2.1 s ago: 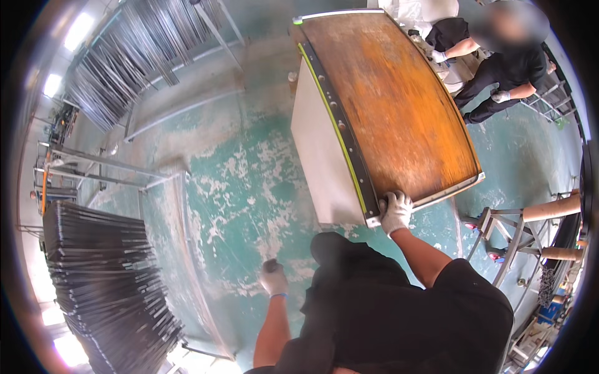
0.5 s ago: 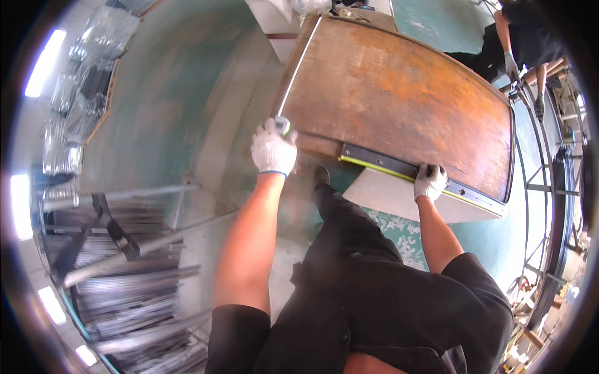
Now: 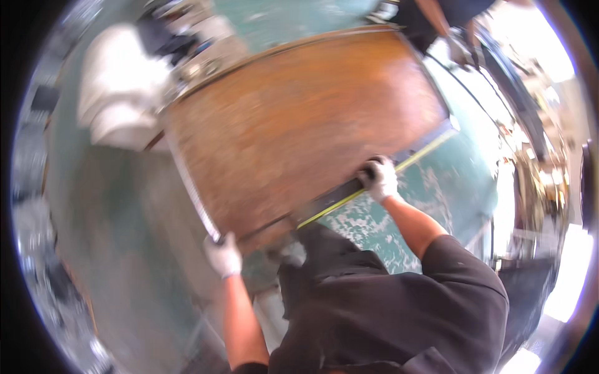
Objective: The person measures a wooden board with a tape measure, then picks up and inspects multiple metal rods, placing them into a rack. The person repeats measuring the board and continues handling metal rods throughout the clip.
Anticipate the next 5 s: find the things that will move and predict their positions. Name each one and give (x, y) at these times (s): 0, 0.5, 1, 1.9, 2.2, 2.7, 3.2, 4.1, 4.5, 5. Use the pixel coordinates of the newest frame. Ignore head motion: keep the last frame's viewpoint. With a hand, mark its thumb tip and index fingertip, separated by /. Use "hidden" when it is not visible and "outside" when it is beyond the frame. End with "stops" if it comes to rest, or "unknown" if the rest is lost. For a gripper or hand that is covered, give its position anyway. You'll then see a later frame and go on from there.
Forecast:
green tape measure: (219, 240) (220, 257) (254, 263) (268, 296) (269, 302) (269, 299) (271, 297) stops
left hand: (227, 236)/(217, 235) (213, 252)/(215, 243) (244, 249)/(247, 244) (270, 289)/(275, 292) (270, 296)/(276, 298) (269, 291)/(275, 293) (270, 290)/(277, 292) (272, 293)/(279, 296) stops
right hand: (363, 174)/(367, 169) (352, 180)/(359, 174) (251, 225)/(253, 219) (211, 178)/(218, 176) (213, 113)/(213, 91) (206, 111)/(205, 78) (204, 113)/(205, 80) (210, 105)/(207, 79) (206, 113)/(205, 79) (203, 112)/(201, 79)

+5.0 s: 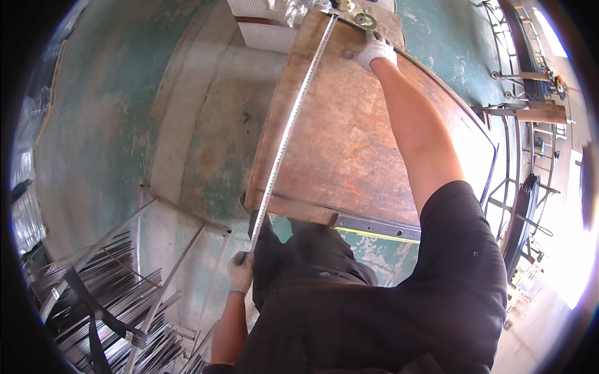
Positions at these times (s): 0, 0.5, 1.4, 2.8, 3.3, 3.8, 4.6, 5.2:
green tape measure: (244, 259) (252, 256) (241, 232) (264, 158) (411, 202) (361, 235) (361, 235) hidden
black U-shaped metal rod: (491, 173) (491, 173) (507, 231) (473, 227) (437, 317) outside outside outside
left hand: (251, 253)/(252, 260) (256, 253)/(258, 259) (247, 225)/(246, 226) (299, 186)/(281, 178) (437, 300)/(441, 287) (378, 353)/(378, 348) (392, 302)/(393, 301) (409, 306)/(408, 303)

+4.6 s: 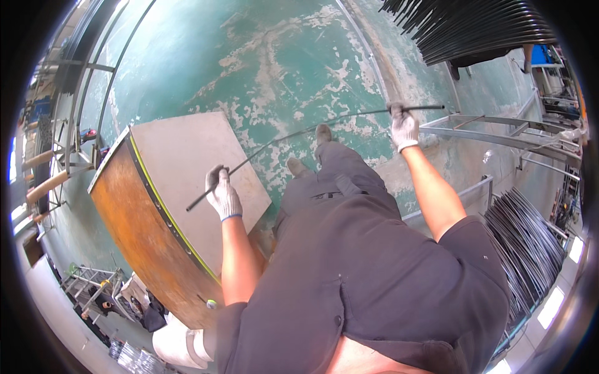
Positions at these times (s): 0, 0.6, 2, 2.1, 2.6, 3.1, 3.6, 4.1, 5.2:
black U-shaped metal rod: (304, 131) (303, 102) (307, 87) (309, 87) (305, 107) (386, 115) (461, 201) (495, 200) (538, 180)
left hand: (224, 171)/(223, 166) (201, 156)/(203, 155) (184, 113)/(188, 114) (198, 119)/(200, 120) (225, 120)/(225, 115) (282, 91)/(285, 88) (444, 164)/(447, 162) (502, 182)/(503, 182) (536, 124)/(536, 123)
right hand: (395, 102)/(394, 107) (382, 97)/(383, 100) (382, 73)/(386, 81) (374, 74)/(375, 82) (373, 94)/(372, 96) (431, 156)/(430, 155) (490, 213)/(487, 214) (518, 211)/(517, 213) (554, 182)/(552, 182)

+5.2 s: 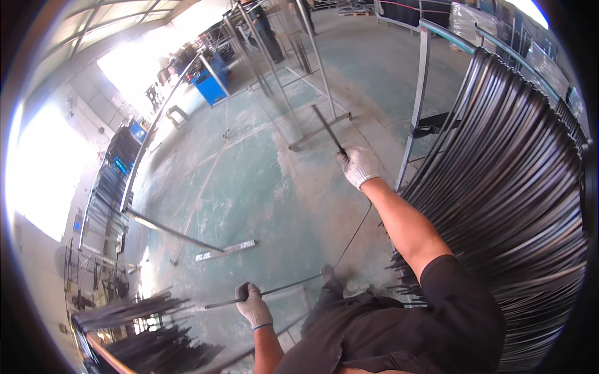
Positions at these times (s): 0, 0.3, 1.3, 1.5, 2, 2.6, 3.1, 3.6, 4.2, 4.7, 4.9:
black U-shaped metal rod: (351, 241) (360, 149) (349, 85) (372, 73) (410, 45) (398, 6) outside (353, 5) outside outside outside
left hand: (251, 285)/(251, 283) (259, 235)/(260, 237) (315, 60)/(319, 65) (321, 59)/(321, 59) (326, 60)/(330, 60) (359, 48)/(365, 47) (340, 40)/(342, 41) (324, 33)/(325, 35) (306, 31)/(307, 33) (300, 21)/(300, 23) (295, 20)/(293, 20)
right hand: (340, 153)/(343, 152) (290, 122)/(293, 120) (342, 73)/(342, 63) (369, 62)/(368, 61) (405, 34)/(407, 37) outside outside outside unknown

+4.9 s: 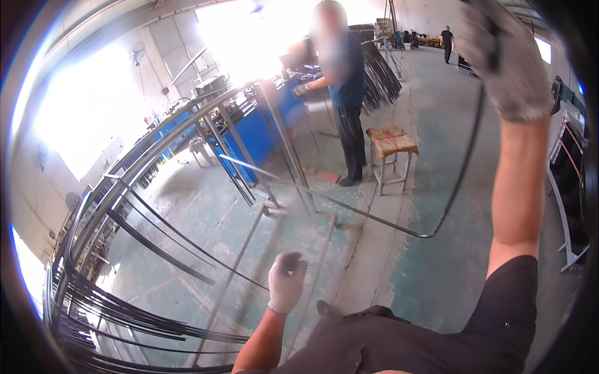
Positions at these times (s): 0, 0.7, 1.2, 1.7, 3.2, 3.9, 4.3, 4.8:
black U-shaped metal rod: (472, 140) (241, 174) (241, 175) (241, 176) (289, 212) stops
black U-shaped metal rod: (187, 241) (187, 241) (187, 241) (177, 236) (225, 252) (361, 271) (427, 220) (437, 273)
left hand: (303, 263)/(298, 256) (270, 235)/(270, 218) (233, 193)/(235, 187) (148, 192)/(131, 204) (215, 256)/(207, 253) (295, 276)/(292, 276) (340, 295)/(334, 295) (369, 331)/(363, 331)
right hand: outside (170, 76)/(172, 70) (204, 156)/(193, 152) (199, 114)/(199, 118) (213, 237)/(205, 234) (362, 252)/(341, 254) (429, 108)/(392, 119) (403, 186)/(397, 182)

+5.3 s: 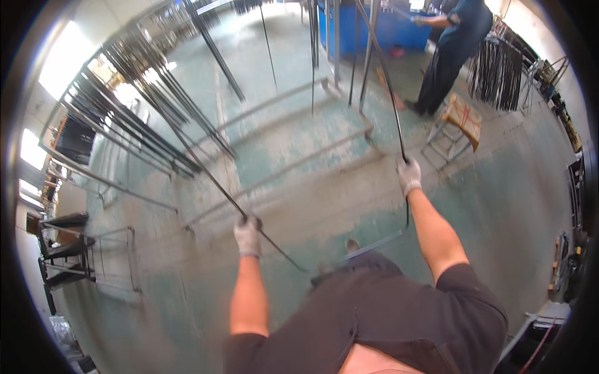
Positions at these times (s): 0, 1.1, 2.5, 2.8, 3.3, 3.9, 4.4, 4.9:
black U-shaped metal rod: (362, 251) (330, 202) (303, 155) (301, 146) (299, 155) (306, 163) (308, 161) (309, 156)
left hand: (251, 215)/(254, 217) (249, 234)/(249, 232) (233, 186)/(235, 189) (223, 164)/(225, 169) (276, 146)/(275, 145) (235, 150)/(235, 153) (221, 128)/(222, 130) (233, 124)/(233, 127)
right hand: (396, 155)/(397, 159) (379, 169)/(379, 169) (373, 140)/(372, 145) (360, 134)/(360, 138) (310, 158)/(308, 156) (343, 131)/(354, 124) (330, 123)/(326, 123) (329, 118)/(330, 121)

